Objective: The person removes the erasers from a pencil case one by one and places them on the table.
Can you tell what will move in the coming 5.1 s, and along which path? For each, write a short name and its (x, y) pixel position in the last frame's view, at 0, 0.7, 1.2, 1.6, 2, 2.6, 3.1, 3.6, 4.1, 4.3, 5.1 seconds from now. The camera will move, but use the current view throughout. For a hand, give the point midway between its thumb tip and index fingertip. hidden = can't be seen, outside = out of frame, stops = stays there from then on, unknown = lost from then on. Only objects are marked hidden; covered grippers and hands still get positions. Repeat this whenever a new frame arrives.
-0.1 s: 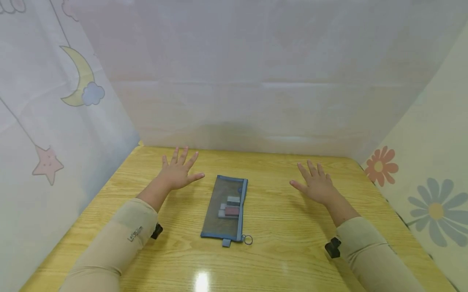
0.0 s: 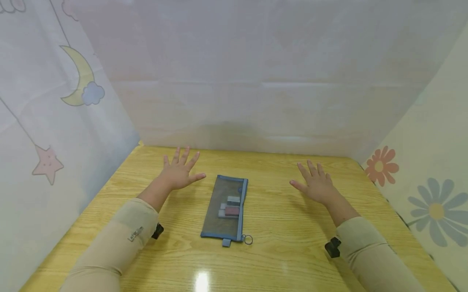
left hand: (206, 164) (219, 168) (231, 174) (237, 180) (239, 187) (243, 196) (243, 199) unknown

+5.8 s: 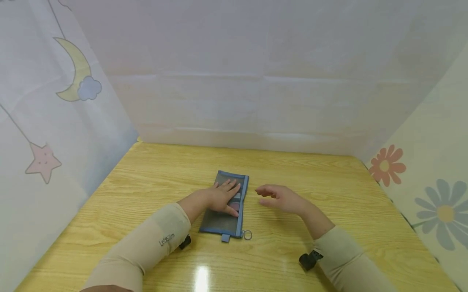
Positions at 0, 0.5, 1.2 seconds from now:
right hand: (262, 197) (257, 213) (255, 230)

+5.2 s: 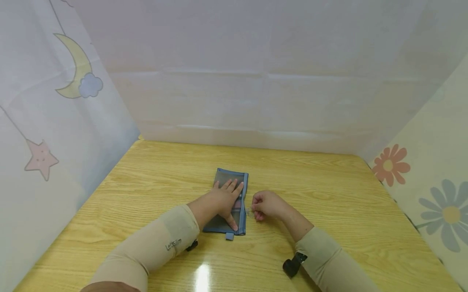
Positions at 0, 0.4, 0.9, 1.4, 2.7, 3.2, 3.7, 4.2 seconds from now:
right hand: (258, 210) (258, 205) (257, 206) (258, 207) (258, 204) (256, 201) (257, 198) (258, 195)

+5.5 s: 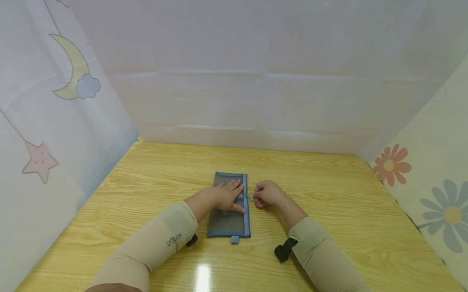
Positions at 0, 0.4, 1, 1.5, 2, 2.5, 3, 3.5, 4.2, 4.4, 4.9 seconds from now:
right hand: (259, 197) (260, 201) (262, 202) (261, 199) (262, 194) (263, 193) (262, 189) (263, 185) stops

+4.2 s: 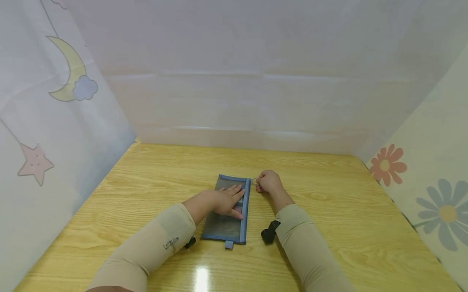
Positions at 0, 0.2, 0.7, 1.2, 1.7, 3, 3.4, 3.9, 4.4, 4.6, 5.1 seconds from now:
right hand: (262, 182) (263, 182) (262, 182) (264, 182) (266, 183) (268, 182) (267, 188) (265, 194) (260, 199) (259, 201) (255, 203)

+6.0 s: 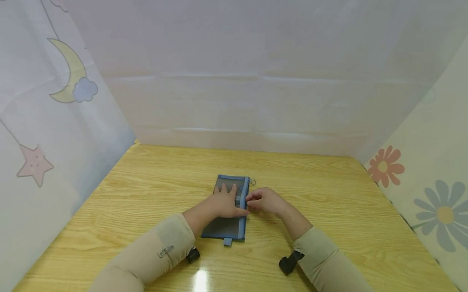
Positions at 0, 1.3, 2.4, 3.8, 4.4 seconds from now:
blue mesh pencil case: (227, 208) (226, 205) (227, 202) (226, 199) (228, 197)
left hand: (246, 198) (237, 201) (227, 198) (224, 192) (225, 189)
right hand: (251, 204) (258, 196) (257, 197) (255, 198) (249, 198)

